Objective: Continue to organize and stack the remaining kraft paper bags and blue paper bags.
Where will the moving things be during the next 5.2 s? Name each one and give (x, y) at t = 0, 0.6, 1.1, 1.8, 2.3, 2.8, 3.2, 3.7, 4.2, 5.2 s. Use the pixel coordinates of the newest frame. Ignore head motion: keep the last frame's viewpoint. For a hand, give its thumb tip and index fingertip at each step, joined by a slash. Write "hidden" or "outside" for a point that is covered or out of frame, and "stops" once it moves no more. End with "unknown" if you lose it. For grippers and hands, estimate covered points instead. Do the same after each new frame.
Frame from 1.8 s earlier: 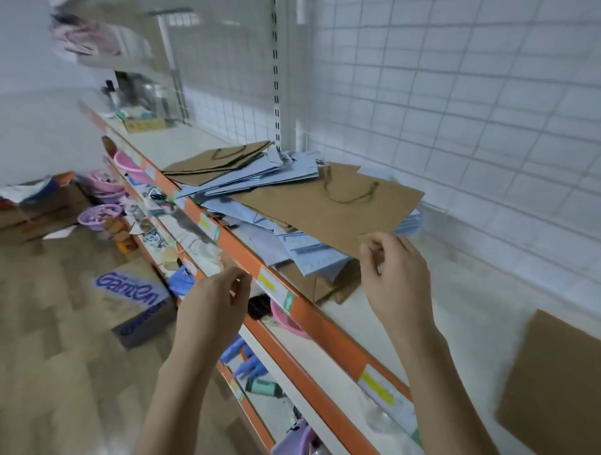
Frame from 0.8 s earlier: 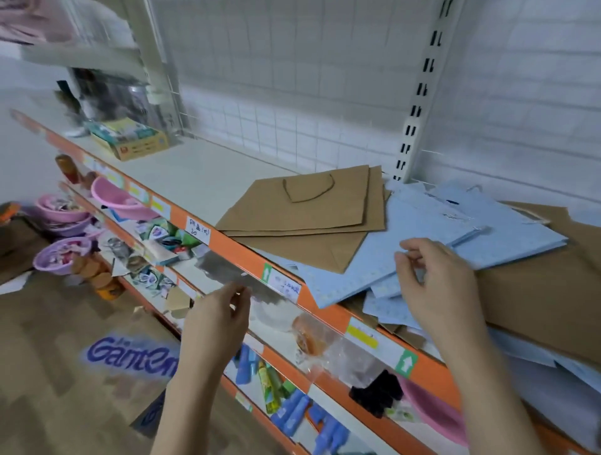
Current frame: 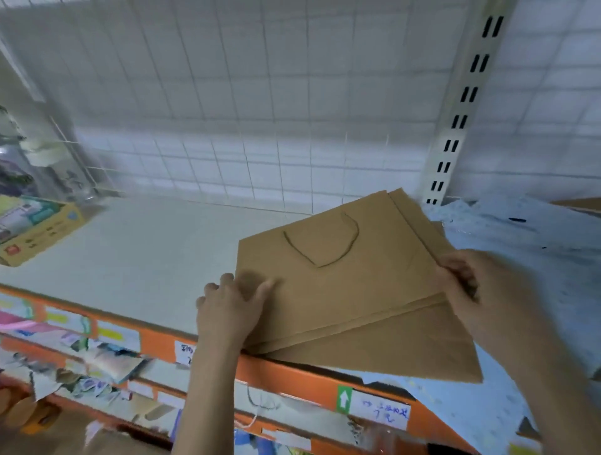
kraft paper bag with rope handle: (333, 272) (319, 272) (292, 265) (574, 283) outside outside outside outside outside outside
kraft paper bag with rope handle: (418, 235) (404, 237) (408, 269) outside outside outside outside outside outside outside
left hand: (269, 278)/(231, 277) (251, 264)/(232, 263) (213, 255)/(208, 248) (503, 277)/(496, 256) outside outside outside outside outside outside
right hand: (434, 268)/(433, 260) (440, 251)/(444, 248) (406, 255)/(452, 245) outside outside outside unknown

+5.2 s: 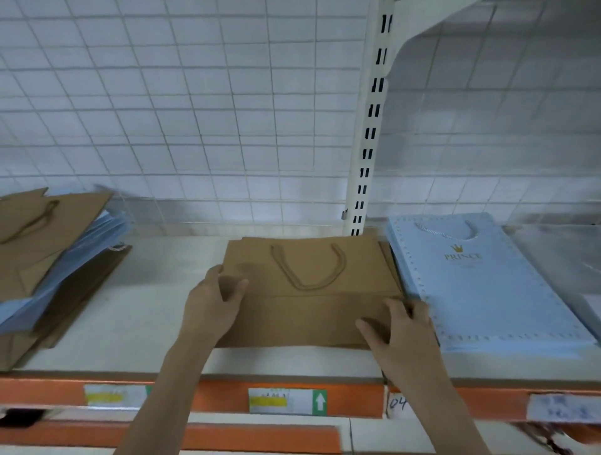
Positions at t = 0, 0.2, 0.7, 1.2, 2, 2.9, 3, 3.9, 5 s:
kraft paper bag with rope handle: (308, 293) (303, 293) (312, 284) (327, 265) stops
left hand: (244, 277)/(221, 261) (258, 311)/(217, 269) (255, 335)/(233, 281) (160, 323)/(158, 281) outside outside outside outside outside
right hand: (359, 316)/(382, 294) (348, 345)/(377, 296) (368, 334)/(389, 300) (262, 317)/(269, 298) outside outside outside outside outside

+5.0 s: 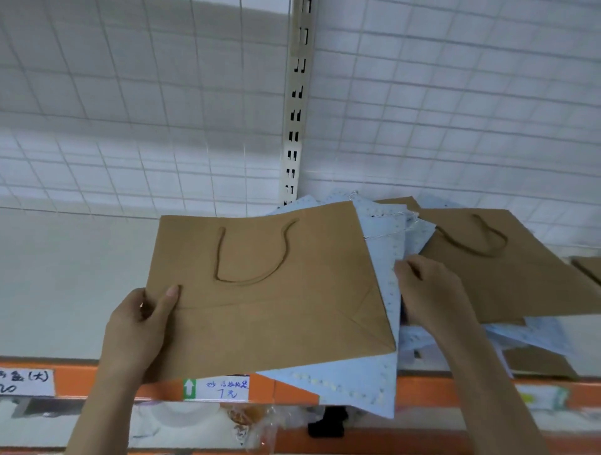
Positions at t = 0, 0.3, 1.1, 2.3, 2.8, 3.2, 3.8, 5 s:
kraft paper bag with rope handle: (270, 291) (331, 288) (595, 312) outside outside outside outside (572, 297)
blue Prince paper bag: (362, 310) (422, 342) outside outside outside outside outside outside
left hand: (174, 283)/(156, 314) (238, 273)/(234, 294) (560, 288)/(556, 320) outside outside outside outside outside
right hand: (398, 262)/(407, 290) (464, 291)/(454, 280) outside outside outside outside outside outside

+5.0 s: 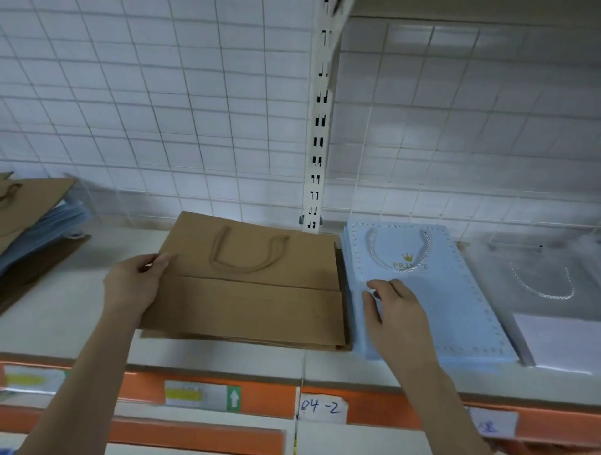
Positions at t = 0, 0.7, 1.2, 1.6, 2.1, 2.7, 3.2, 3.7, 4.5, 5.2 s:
kraft paper bag with rope handle: (249, 281) (270, 286) (272, 282) (307, 277) stops
left hand: (167, 251)/(161, 255) (189, 291)/(166, 270) (179, 336)/(165, 284) (4, 277)/(2, 257) outside outside outside outside outside outside
right hand: (367, 295)/(368, 289) (291, 339)/(318, 300) (312, 331)/(317, 305) (150, 292)/(155, 276) outside outside outside outside outside outside/(2, 250)

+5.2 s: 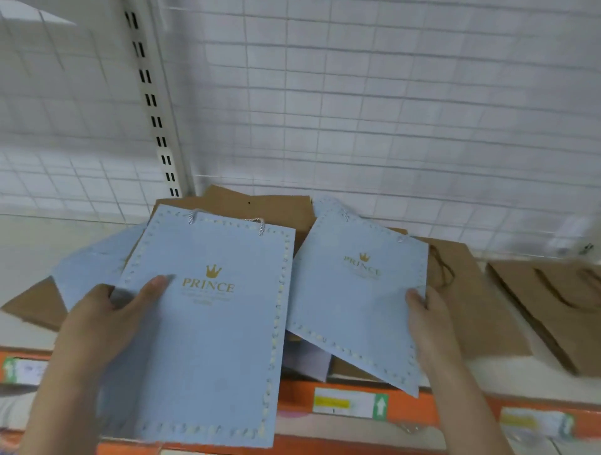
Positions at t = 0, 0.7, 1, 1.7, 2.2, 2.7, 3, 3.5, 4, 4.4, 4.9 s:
blue Prince paper bag: (202, 324) (310, 297) (446, 302) (589, 310) outside outside outside outside outside outside outside
blue Prince paper bag: (359, 296) (432, 299) (556, 317) outside outside outside outside hidden hidden hidden hidden
left hand: (163, 274)/(132, 307) (263, 257)/(246, 282) (401, 267)/(387, 290) (547, 275)/(539, 287) outside outside outside outside outside outside (532, 332)/(524, 328)
right hand: (409, 287)/(399, 282) (466, 274)/(462, 250) (588, 295)/(576, 278) outside outside outside outside outside outside outside outside

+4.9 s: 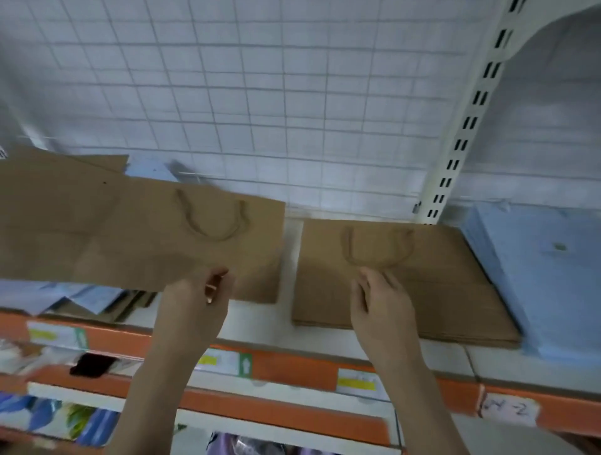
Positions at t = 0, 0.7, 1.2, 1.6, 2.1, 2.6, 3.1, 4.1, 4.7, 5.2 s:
kraft paper bag with rope handle: (197, 239) (214, 251) (218, 259) (228, 256) (231, 220) (357, 251) (426, 292) (378, 277) (429, 280) (429, 280)
kraft paper bag without handle: (75, 220) (75, 220) (75, 220) (95, 210) (46, 177) (221, 206) (319, 250) hidden hidden hidden
left hand: (229, 277)/(229, 274) (120, 241)/(123, 239) (68, 224)/(68, 226) (39, 228)/(11, 240) outside (181, 222)/(187, 209) (306, 257)/(314, 257) (310, 264)/(308, 262) (131, 232)/(137, 232) outside
right hand: (356, 283)/(356, 272) (230, 252)/(268, 231) (188, 267)/(238, 224) (173, 276)/(234, 242) (178, 241)/(221, 208) (375, 277)/(416, 246) (502, 317)/(536, 290) (455, 279)/(472, 281) (262, 253)/(268, 247) (91, 212)/(110, 227)

